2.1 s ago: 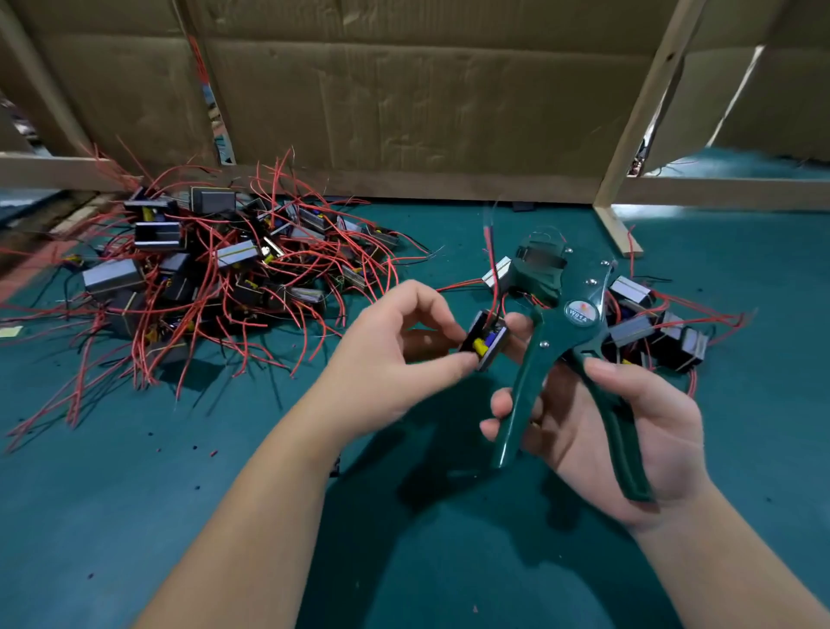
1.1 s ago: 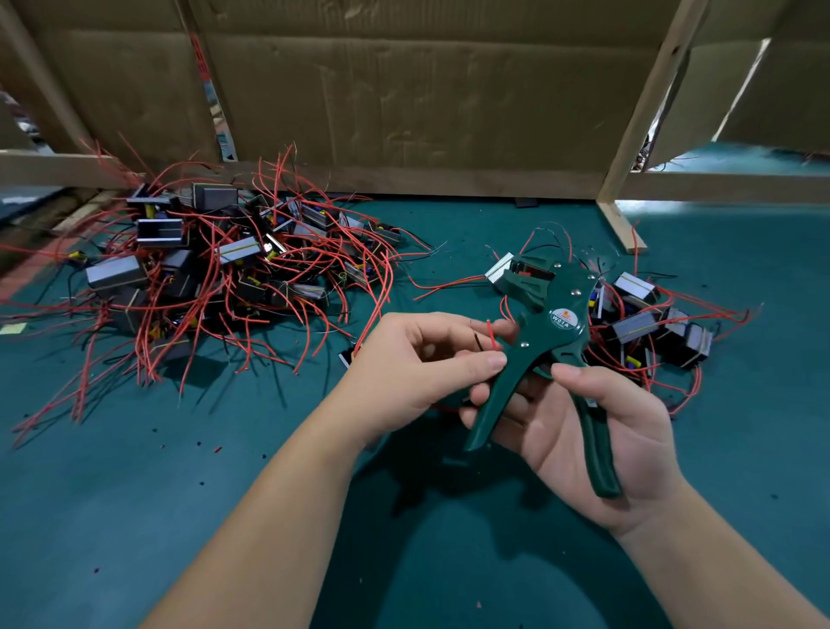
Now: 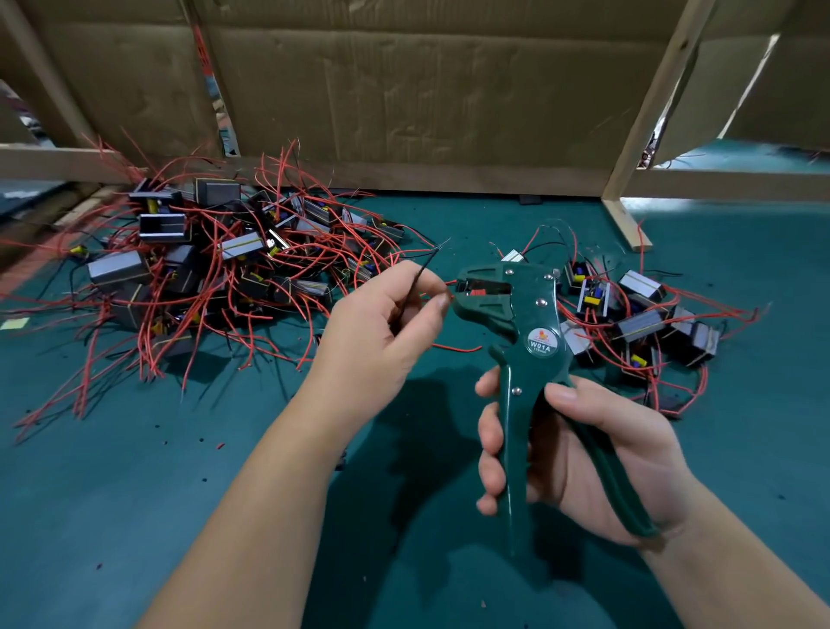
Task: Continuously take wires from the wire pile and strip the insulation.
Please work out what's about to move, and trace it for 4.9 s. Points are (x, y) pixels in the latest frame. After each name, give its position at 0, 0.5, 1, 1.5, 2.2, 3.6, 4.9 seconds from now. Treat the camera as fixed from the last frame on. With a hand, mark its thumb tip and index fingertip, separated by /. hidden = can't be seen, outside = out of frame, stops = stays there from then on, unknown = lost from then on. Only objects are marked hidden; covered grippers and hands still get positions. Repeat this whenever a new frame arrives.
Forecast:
green wire stripper: (534, 361) (545, 365) (525, 364) (526, 372) (504, 371) (640, 318) (590, 333)
black module with red wires: (441, 340) (413, 338) hidden hidden (417, 327) (483, 365) hidden
left hand: (442, 293)/(447, 301) (409, 264)/(420, 291) (408, 290)/(406, 334) (426, 297)/(422, 341) (403, 259)/(410, 287) (327, 316)/(328, 322) (482, 346)/(485, 326)
right hand: (534, 396)/(463, 389) (547, 353)/(499, 411) (549, 388)/(459, 393) (525, 379)/(478, 417) (499, 426)/(419, 385) (582, 342)/(601, 330) (601, 377)/(510, 288)

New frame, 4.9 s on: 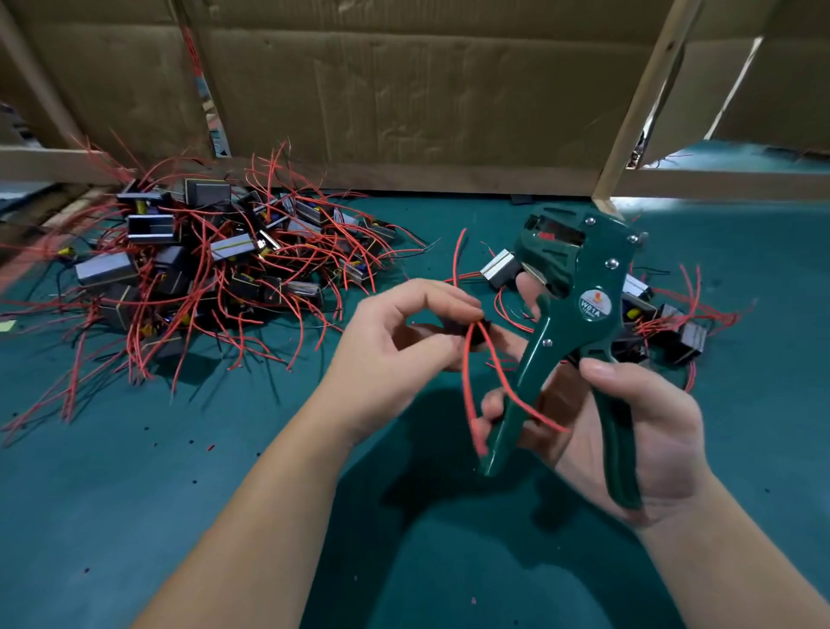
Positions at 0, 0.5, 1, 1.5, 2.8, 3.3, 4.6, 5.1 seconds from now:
green wire stripper: (576, 331) (551, 334) (522, 350) (514, 355) (545, 345) (515, 374) (505, 373) (507, 377)
black module with red wires: (469, 337) (481, 335) (451, 355) (417, 358) (362, 361) (359, 374) (361, 351) (370, 360)
left hand: (471, 344)/(474, 325) (460, 320)/(453, 372) (462, 302)/(456, 316) (436, 284)/(451, 298) (422, 287)/(418, 288) (425, 303)/(427, 303) (412, 290)/(407, 301) (430, 301)/(418, 316)
right hand: (585, 374)/(498, 287) (554, 382)/(481, 309) (516, 414)/(463, 360) (508, 413)/(446, 362) (558, 386)/(467, 338) (503, 422)/(451, 419) (515, 411)/(438, 410) (500, 416)/(445, 421)

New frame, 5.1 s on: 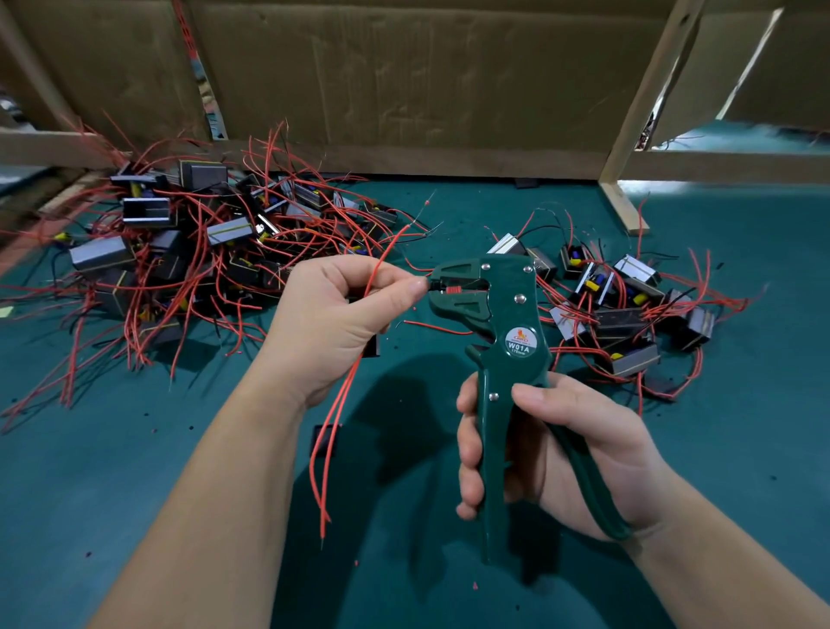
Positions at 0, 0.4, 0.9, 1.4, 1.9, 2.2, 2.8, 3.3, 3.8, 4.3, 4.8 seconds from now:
green wire stripper: (512, 362) (538, 354) (506, 345) (627, 312) (583, 315) (576, 313) (552, 332) (537, 331) (594, 307) (559, 319) (624, 295)
black module with red wires: (371, 345) (378, 335) (428, 328) hidden hidden hidden hidden hidden hidden hidden hidden
black module with red wires: hidden hidden hidden hidden hidden hidden (483, 330) (419, 294) (469, 370) (444, 406) (400, 359)
left hand: (432, 285)/(420, 300) (401, 231)/(418, 280) (350, 229)/(447, 266) (331, 302)/(315, 258) (314, 295)/(293, 267) (344, 231)/(373, 217) (420, 275)/(446, 335) (418, 279)/(424, 247) (390, 397)/(466, 315) (471, 351)/(475, 367) (455, 309)/(454, 338)
right hand: (505, 402)/(448, 407) (528, 337)/(491, 408) (523, 366)/(425, 360) (575, 326)/(567, 300) (580, 317)/(512, 293) (602, 317)/(500, 299) (559, 352)/(460, 338) (571, 348)/(463, 338) (641, 327)/(526, 303) (594, 360)/(492, 335) (652, 317)/(549, 283)

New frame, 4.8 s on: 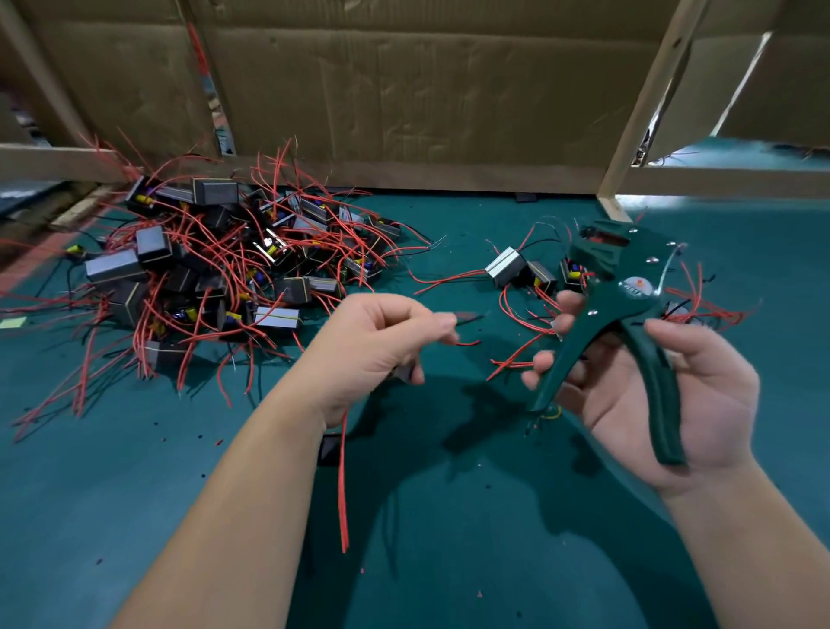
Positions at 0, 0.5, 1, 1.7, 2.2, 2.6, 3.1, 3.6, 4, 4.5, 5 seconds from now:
green wire stripper: (620, 309) (530, 349) (522, 363) (552, 340) (521, 363) (525, 362) (526, 366) (524, 353) (589, 324) (569, 332) (559, 331)
black module with red wires: (405, 370) (393, 346) hidden hidden hidden hidden hidden (428, 330) (529, 267) (467, 287) (467, 287)
black module with red wires: (276, 318) (276, 318) (276, 318) (276, 318) (276, 318) (276, 318) (276, 318) (276, 318) (291, 312) (306, 307) (452, 312)
left hand: (458, 321)/(457, 349) (438, 284)/(444, 306) (431, 289)/(428, 304) (454, 302)/(462, 330) (435, 278)/(432, 286) (440, 284)/(440, 291) (448, 288)/(446, 299) (410, 274)/(434, 292) (343, 274)/(340, 233) (325, 294)/(307, 257) (470, 335)/(435, 221)
right hand: (647, 330)/(548, 296) (552, 387)/(463, 374) (523, 415)/(464, 399) (556, 351)/(490, 351) (519, 414)/(457, 391) (526, 409)/(459, 389) (518, 397)/(471, 402) (528, 379)/(453, 374) (536, 363)/(516, 314) (541, 369)/(502, 316) (576, 374)/(482, 319)

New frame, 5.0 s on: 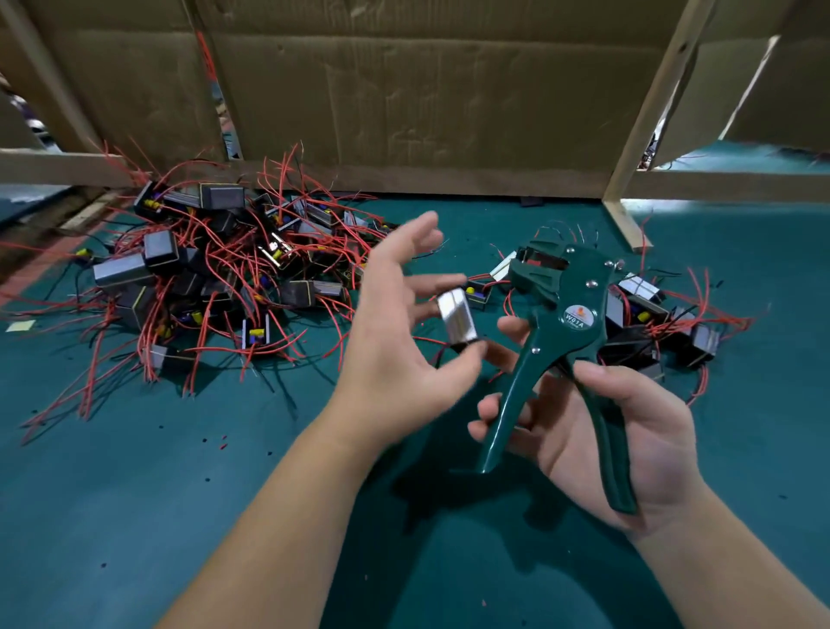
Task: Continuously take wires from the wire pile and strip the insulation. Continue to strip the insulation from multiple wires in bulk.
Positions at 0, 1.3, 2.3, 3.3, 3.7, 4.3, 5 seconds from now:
green wire stripper: (564, 337) (567, 337) (525, 368) (525, 376) (554, 352) (512, 378) (527, 374)
black module with red wires: (456, 318) (502, 336) hidden (402, 346) (399, 354) hidden hidden
left hand: (474, 340)/(439, 227) (491, 343)/(500, 307) (436, 310)/(454, 335) (418, 291)/(420, 307) (418, 277)/(438, 338) (430, 293)/(416, 340) (424, 285)/(426, 326)
right hand: (582, 382)/(487, 324) (609, 341)/(495, 310) (548, 400)/(452, 387) (513, 377)/(484, 421) (568, 355)/(498, 363) (527, 417)/(453, 412) (495, 388)/(493, 420)

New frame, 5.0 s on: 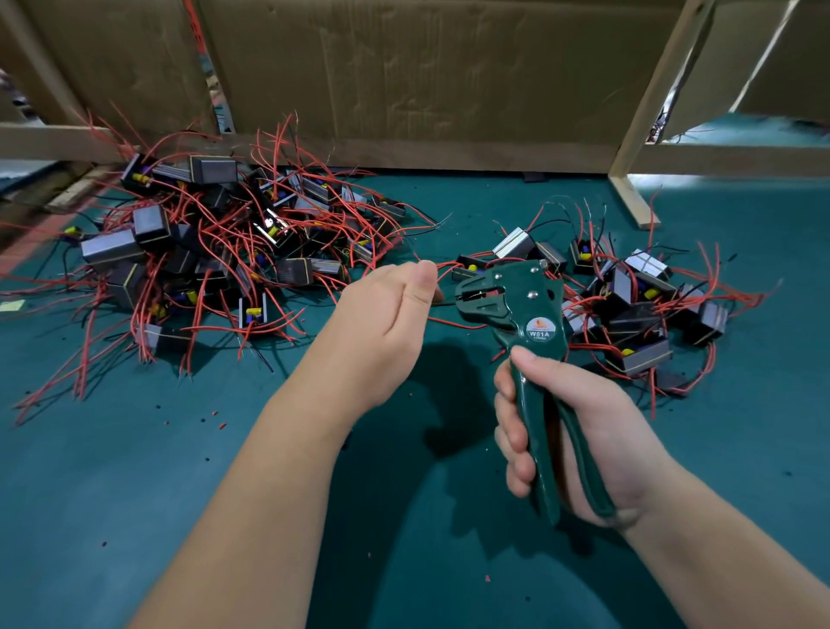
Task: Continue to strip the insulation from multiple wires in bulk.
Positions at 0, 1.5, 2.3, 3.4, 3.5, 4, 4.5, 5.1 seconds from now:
green wire stripper: (534, 350) (627, 205) (493, 274) (511, 307) (526, 308) (539, 285) (606, 271) (604, 276)
black module with red wires: (294, 271) (294, 271) hidden (286, 261) (304, 271) (450, 357) (511, 349) (508, 332)
small heap of wired modules: (635, 307) hidden (639, 310) (671, 316) stops
left hand: (427, 259)/(429, 303) (412, 241)/(475, 243) (322, 267)/(333, 233) (287, 265)/(233, 184) (295, 232)/(205, 163) (456, 301)/(433, 224) (415, 325)/(427, 321) (513, 303)/(504, 307)
right hand: (501, 364)/(499, 397) (587, 231)/(530, 198) (452, 265)/(456, 269) (477, 342)/(467, 306) (494, 344)/(476, 309) (570, 313)/(460, 279) (645, 263)/(528, 235) (640, 259)/(531, 236)

